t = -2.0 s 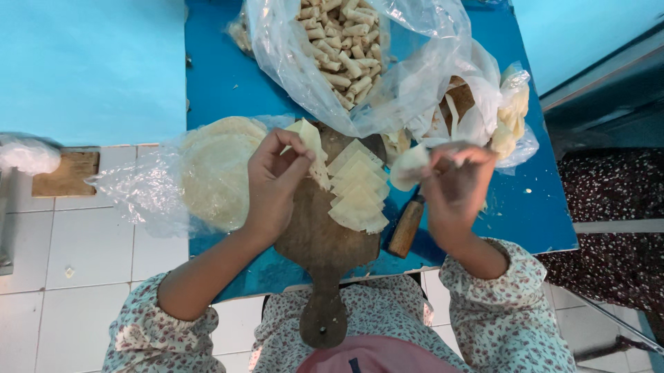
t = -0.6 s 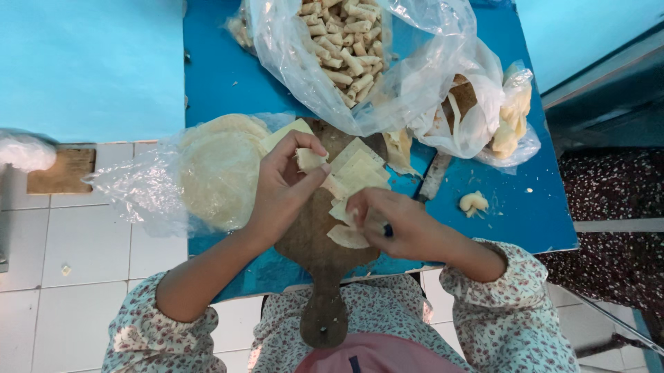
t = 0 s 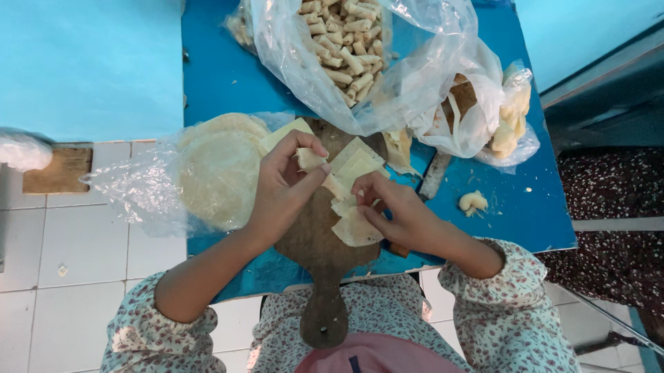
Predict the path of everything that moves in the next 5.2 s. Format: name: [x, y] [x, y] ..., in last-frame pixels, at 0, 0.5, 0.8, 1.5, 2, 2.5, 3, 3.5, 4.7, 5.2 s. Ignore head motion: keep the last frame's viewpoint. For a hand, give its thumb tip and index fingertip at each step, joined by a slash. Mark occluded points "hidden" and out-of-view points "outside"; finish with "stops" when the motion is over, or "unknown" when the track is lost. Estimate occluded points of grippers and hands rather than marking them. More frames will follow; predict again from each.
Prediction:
thin triangular pastry wrapper: [355, 229] [355, 262] [355, 233] [369, 236] [365, 210] [361, 217] [372, 213] hidden hidden hidden
thin triangular pastry wrapper: [319, 168] [322, 173] [324, 176] [323, 250] [328, 241] [332, 232] [336, 222] [358, 229] [350, 237] [350, 237]
left hand: [326, 169]/[321, 155] [330, 184]/[341, 172] [326, 176]/[332, 165] [353, 233]/[353, 225] [358, 228]/[351, 209] [350, 219]/[343, 203] [348, 212]/[356, 188] [350, 221]/[355, 195] [364, 213]/[355, 203] [338, 239]/[345, 195]
right hand: [361, 211]/[356, 193] [373, 256]/[364, 243] [365, 219]/[362, 205] [379, 213]/[389, 197] [377, 223]/[369, 179] [378, 225]/[370, 191] [374, 234]/[377, 180] [375, 230]/[374, 192] [482, 234]/[473, 207] [410, 248]/[389, 228]

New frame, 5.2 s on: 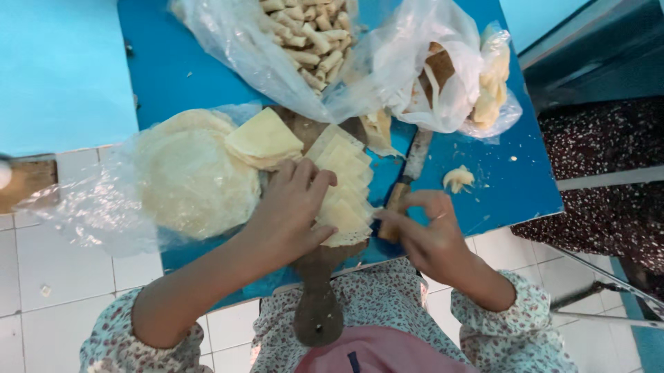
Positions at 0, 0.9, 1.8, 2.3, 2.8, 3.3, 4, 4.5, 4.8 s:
left hand: [330, 231]/[333, 183] [310, 237]/[309, 191] [309, 240]/[307, 198] [307, 238]/[302, 197] [307, 239]/[301, 198] [306, 238]/[302, 198] [312, 239]/[307, 200] [316, 243]/[313, 203] [310, 245]/[307, 203]
right hand: [407, 230]/[383, 212] [362, 222]/[329, 205] [364, 200]/[326, 181] [370, 191]/[335, 175] [369, 188]/[330, 181] [364, 183]/[327, 168] [458, 192]/[436, 167] [457, 215]/[438, 201] [404, 196]/[373, 175]

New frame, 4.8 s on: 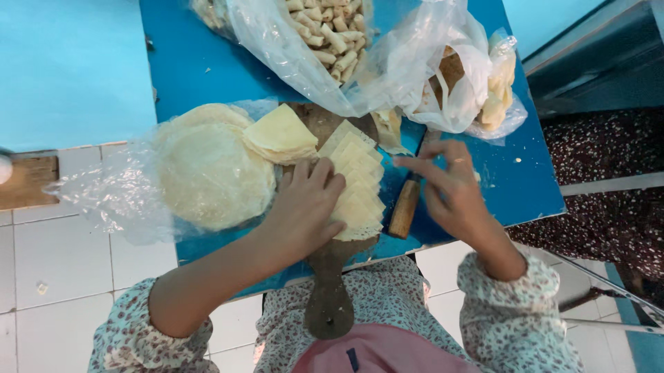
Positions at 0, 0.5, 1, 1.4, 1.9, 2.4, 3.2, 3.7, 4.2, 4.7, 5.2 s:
white plastic spoon: [443, 89] [443, 89] [443, 89] [443, 89] [443, 89] [443, 89] [454, 76] [454, 74] [486, 80] [469, 113] [392, 229]
left hand: [339, 230]/[337, 188] [329, 228]/[332, 180] [331, 227]/[331, 180] [330, 226]/[331, 180] [330, 226]/[331, 180] [329, 229]/[332, 183] [366, 220]/[366, 183] [372, 216]/[370, 181] [379, 209]/[379, 185] [368, 247]/[356, 229] [364, 260]/[355, 247]
right hand: [430, 183]/[403, 161] [382, 162]/[344, 142] [384, 158]/[351, 136] [384, 153]/[345, 128] [379, 139]/[344, 116] [389, 134]/[370, 115] [484, 97]/[491, 68] [487, 77]/[500, 53] [526, 79]/[549, 62] [517, 118]/[550, 98] [433, 236]/[447, 230]

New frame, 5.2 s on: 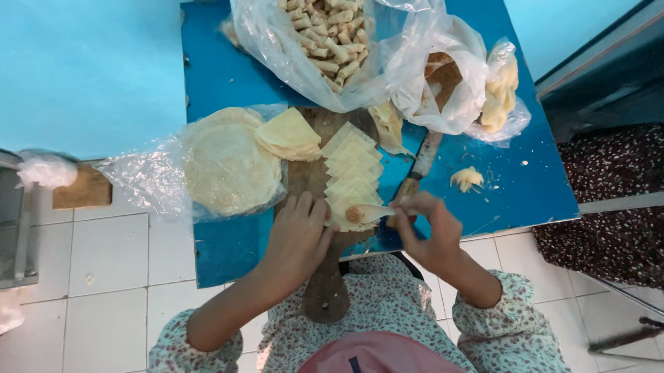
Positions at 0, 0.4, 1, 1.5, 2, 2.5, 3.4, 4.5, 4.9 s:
white plastic spoon: [373, 212] [365, 220] [431, 83] stops
thin triangular pastry wrapper: [353, 214] [354, 213] [350, 213] [345, 212] [337, 209] [337, 209] [341, 211] [345, 209] [345, 207]
left hand: [333, 230]/[325, 216] [331, 216]/[326, 197] [325, 219]/[329, 201] [314, 215]/[319, 193] [309, 217]/[311, 197] [310, 232]/[317, 213] [320, 209]/[322, 203] [323, 204]/[331, 196] [334, 198]/[334, 190]
right hand: [399, 210]/[409, 201] [389, 249]/[397, 245] [441, 131]/[471, 105] [346, 216]/[357, 195] [323, 219]/[330, 204] [329, 222]/[328, 201] [340, 211]/[336, 189] [348, 200]/[339, 179] [347, 198]/[346, 183]

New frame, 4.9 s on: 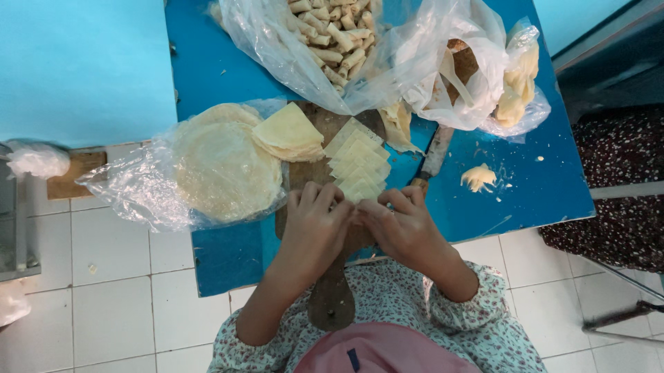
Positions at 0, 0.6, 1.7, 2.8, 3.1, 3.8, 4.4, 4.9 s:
white plastic spoon: [456, 82] [456, 82] [456, 82] [456, 82] [449, 82] [478, 63] [478, 72] [425, 165]
thin triangular pastry wrapper: [356, 214] [359, 214] [366, 183] hidden hidden hidden hidden hidden
left hand: [349, 218]/[349, 210] [350, 211]/[353, 203] [341, 218]/[340, 178] [335, 207]/[315, 191] [338, 205]/[320, 196] [336, 206]/[329, 196] [339, 209]/[332, 192] [347, 212]/[339, 191]
right hand: [363, 218]/[364, 206] [371, 210]/[368, 200] [375, 191]/[398, 150] [448, 102]/[466, 74] [458, 91]/[479, 61] [489, 65]/[507, 36] [518, 63]/[548, 40] [463, 157]/[489, 132]

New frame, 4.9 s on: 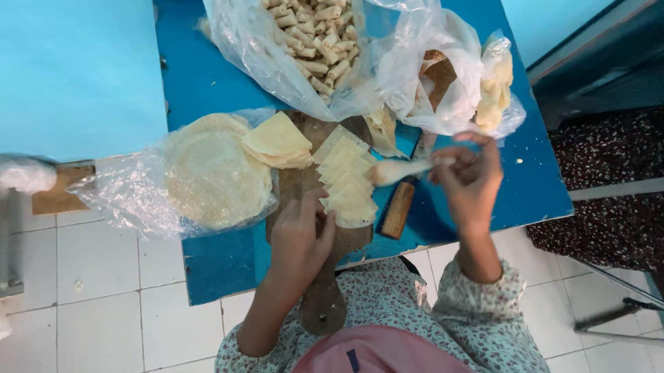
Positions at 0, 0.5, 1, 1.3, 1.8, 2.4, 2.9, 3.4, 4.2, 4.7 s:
white plastic spoon: [405, 169] [367, 207] [366, 215] [364, 227] [425, 112] stops
left hand: [332, 214]/[324, 195] [334, 213]/[326, 195] [337, 214]/[329, 199] [335, 216]/[328, 199] [342, 224]/[341, 215] [322, 228]/[330, 212] [321, 225]/[325, 208] [321, 228]/[326, 216] [335, 232]/[342, 218] [336, 214]/[336, 209]
right hand: [439, 161]/[461, 138] [406, 229]/[409, 226] [394, 250]/[402, 247] [401, 251]/[403, 253] [445, 143]/[467, 117] [358, 221]/[368, 197] [346, 225]/[358, 214] [342, 230]/[353, 211] [357, 234]/[363, 213] [354, 212]/[357, 180]

